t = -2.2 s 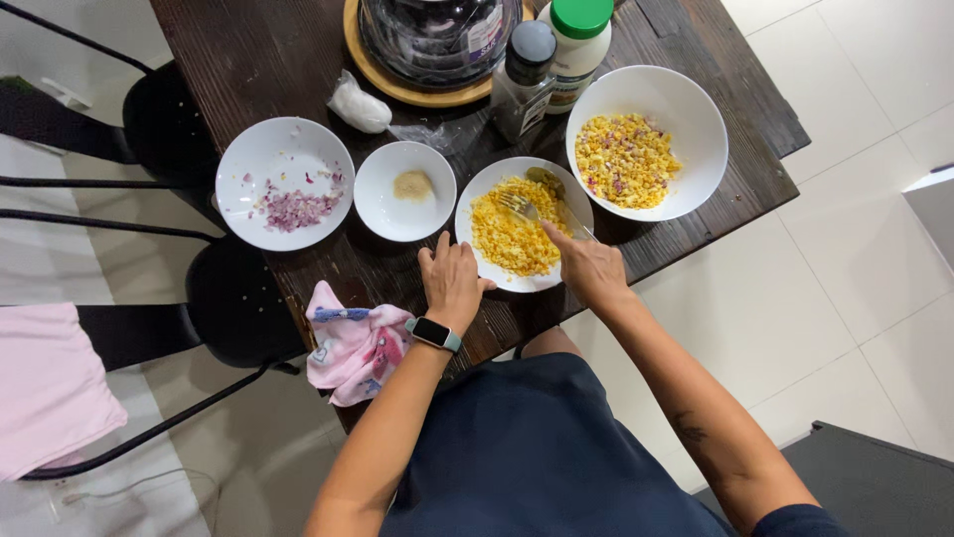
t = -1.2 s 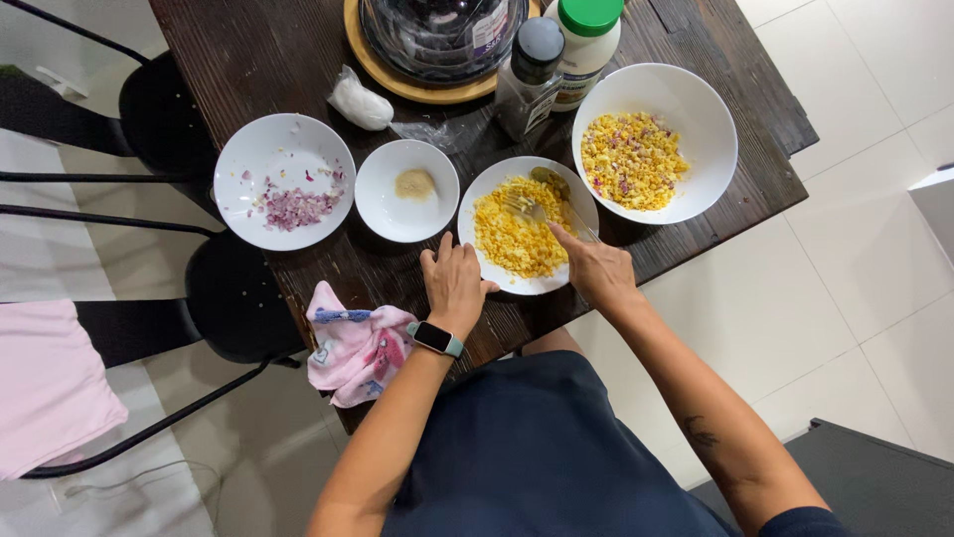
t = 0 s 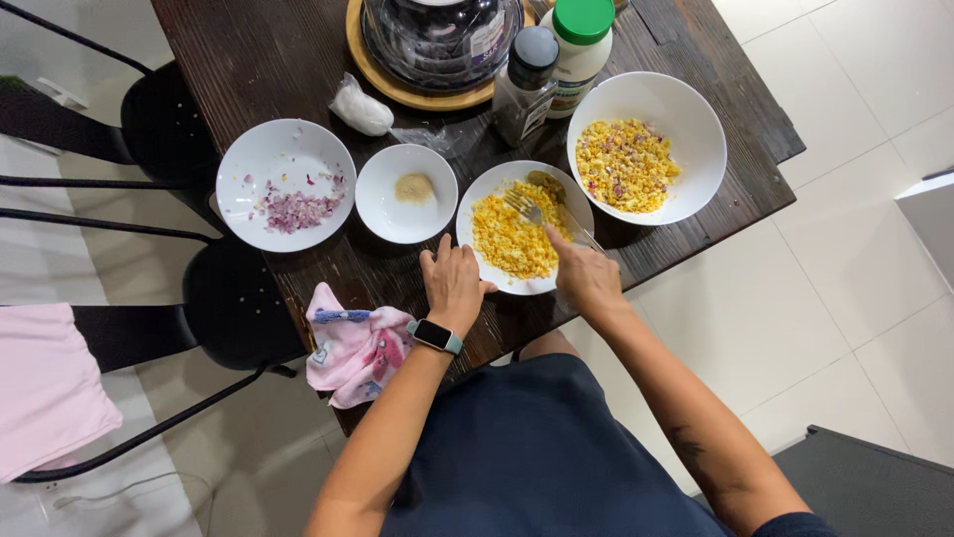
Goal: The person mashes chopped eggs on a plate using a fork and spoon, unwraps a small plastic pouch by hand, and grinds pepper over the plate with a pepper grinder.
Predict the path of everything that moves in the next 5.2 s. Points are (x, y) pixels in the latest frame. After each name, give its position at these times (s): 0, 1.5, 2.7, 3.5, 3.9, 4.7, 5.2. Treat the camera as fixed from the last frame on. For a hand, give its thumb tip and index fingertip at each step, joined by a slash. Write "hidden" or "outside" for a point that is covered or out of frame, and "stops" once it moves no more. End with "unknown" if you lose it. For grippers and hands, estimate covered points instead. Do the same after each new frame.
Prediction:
metal fork: (541, 221) (539, 222) (540, 225) (554, 226) (561, 220) (576, 231) (580, 256)
left hand: (494, 285)/(464, 249) (497, 287)/(466, 251) (494, 284)/(464, 255) (497, 285)/(467, 256) (497, 285)/(467, 259) (497, 284)/(467, 248) (491, 282)/(478, 278)
right hand: (568, 261)/(548, 224) (566, 256)/(545, 223) (566, 258)/(545, 226) (578, 247)/(553, 227) (590, 242)/(563, 224) (606, 252)/(600, 245) (602, 281)/(593, 267)

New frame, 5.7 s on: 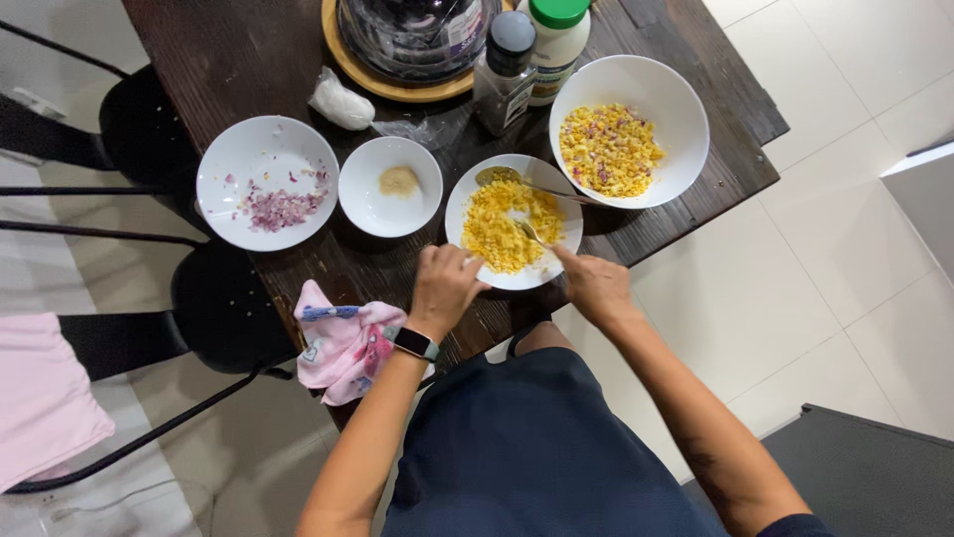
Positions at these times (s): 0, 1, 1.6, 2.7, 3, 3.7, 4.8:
metal fork: (544, 243) (543, 255) (553, 237) (545, 228) (544, 246) (540, 235) (557, 265)
metal spoon: (543, 189) (543, 189) (543, 189) (543, 189) (543, 189) (543, 189) (567, 178)
left hand: (489, 287)/(481, 261) (478, 284)/(459, 272) (478, 285)/(459, 272) (481, 285)/(463, 273) (482, 283)/(464, 272) (483, 286)/(466, 271) (544, 187)/(543, 192)
right hand: (572, 268)/(554, 243) (575, 289)/(551, 259) (582, 280)/(561, 248) (571, 271)/(552, 232) (575, 278)/(548, 249) (565, 277)/(545, 237) (574, 284)/(579, 282)

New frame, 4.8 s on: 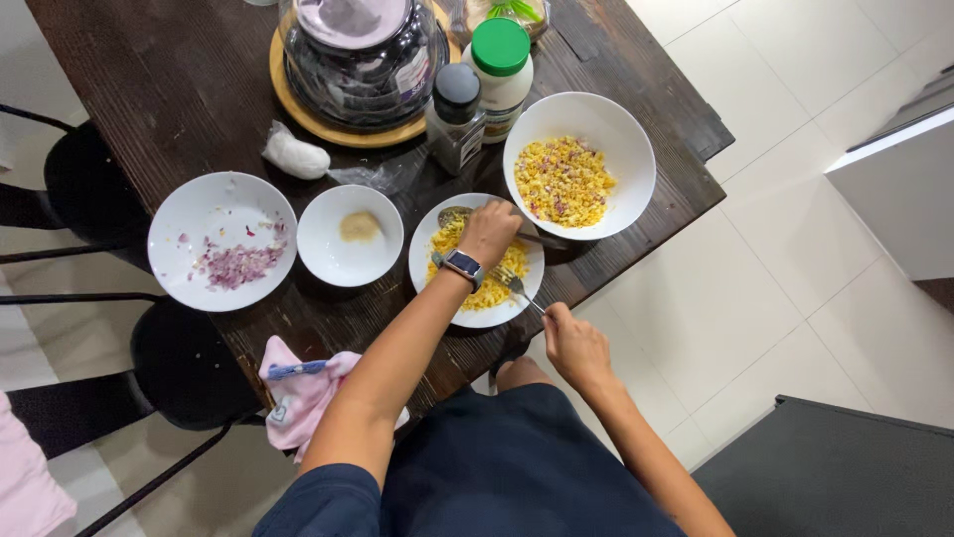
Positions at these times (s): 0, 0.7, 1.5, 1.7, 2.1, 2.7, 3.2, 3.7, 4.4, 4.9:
metal fork: (528, 298) (528, 244) (523, 269) (530, 286) (514, 269) (515, 285) (518, 278) (516, 279) (532, 248) (516, 239)
metal spoon: (519, 234) (433, 294) (435, 319) (432, 321) (445, 327) (452, 320) (454, 322) (455, 321) (443, 324) (429, 318)
left hand: (509, 222)/(508, 227) (438, 301)/(432, 296) (431, 340)/(438, 326) (423, 343)/(434, 328) (442, 336)/(448, 328) (445, 338)/(454, 324) (451, 331)/(452, 328) (451, 333)/(453, 329) (434, 343)/(442, 332) (422, 333)/(431, 325)
right hand: (546, 317)/(550, 314) (547, 263)/(550, 262) (548, 299)/(531, 279) (560, 316)/(543, 290) (540, 303)/(519, 273) (546, 312)/(522, 285) (544, 309)/(524, 281) (547, 316)/(524, 286) (553, 295)/(534, 262) (543, 277)/(524, 244)

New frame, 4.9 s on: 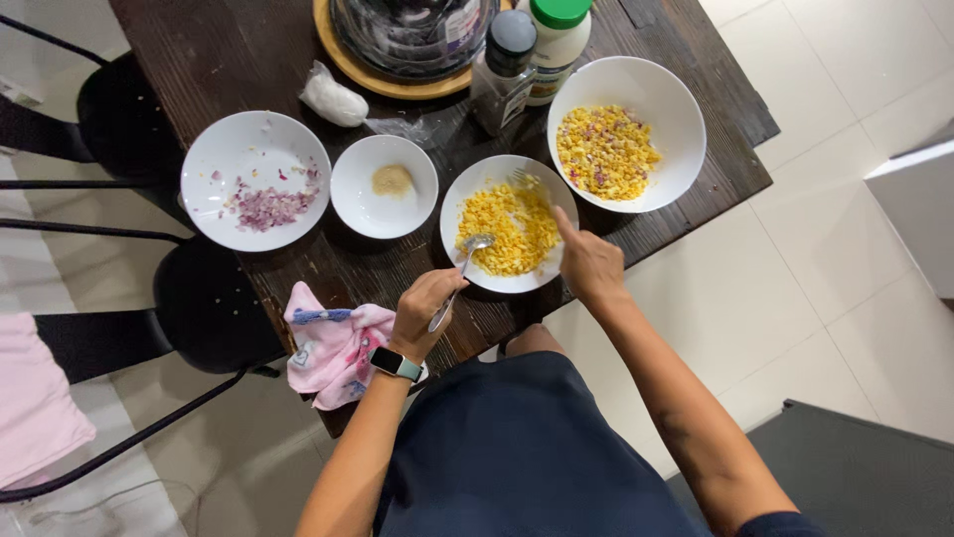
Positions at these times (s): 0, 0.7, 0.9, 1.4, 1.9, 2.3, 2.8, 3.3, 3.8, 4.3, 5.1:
metal fork: (550, 204) (560, 227) (548, 245) (534, 234) (527, 243) (545, 220) (546, 227) (544, 227) (560, 223) (549, 222) (559, 221)
metal spoon: (462, 272) (463, 259) (480, 258) (484, 251) (485, 240) (477, 257) (480, 263) (481, 262) (481, 260) (478, 261) (505, 259)
left hand: (451, 288)/(461, 280) (458, 274)/(462, 267) (468, 273)/(475, 266) (481, 262)/(485, 256) (490, 245)/(484, 244) (469, 271)/(471, 266) (465, 280)/(478, 270) (465, 282)/(478, 271) (465, 280)/(476, 269) (466, 281)/(477, 269) (496, 268)/(504, 262)
right hand: (574, 245)/(558, 210) (575, 260)/(570, 233) (568, 265)/(560, 248) (556, 268)/(540, 238) (556, 271)/(537, 241) (564, 260)/(554, 232) (570, 265)/(557, 231) (571, 270)/(559, 235) (581, 248)/(565, 233) (576, 256)/(559, 228) (578, 264)/(569, 232)

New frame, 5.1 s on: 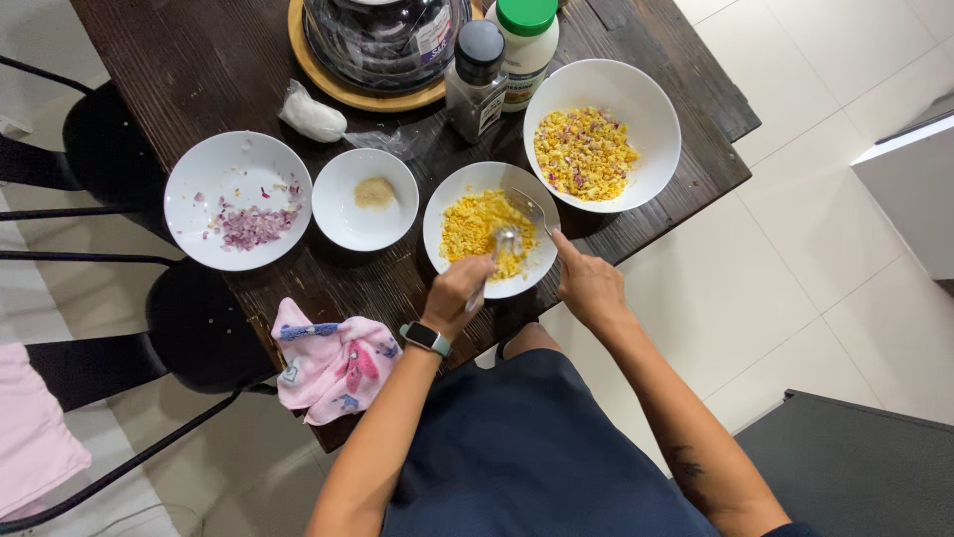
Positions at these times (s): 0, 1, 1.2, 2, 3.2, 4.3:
metal fork: (544, 224) (507, 236) (508, 242) (534, 241) (544, 234) (544, 234)
metal spoon: (492, 264) (463, 273) (460, 275) (459, 278) (453, 257) (487, 272)
small white plastic pouch: (313, 116) (313, 116) (313, 116) (313, 116) (313, 116) (341, 116)
left hand: (483, 273)/(490, 267) (450, 295)/(460, 285) (447, 294)/(456, 285) (448, 295)/(458, 285) (466, 287)/(460, 270) (492, 297)/(444, 255)
right hand: (565, 265)/(555, 234) (536, 276)/(516, 241) (543, 279)/(518, 243) (556, 281)/(545, 243) (552, 246)/(549, 215) (354, 110)/(355, 104)

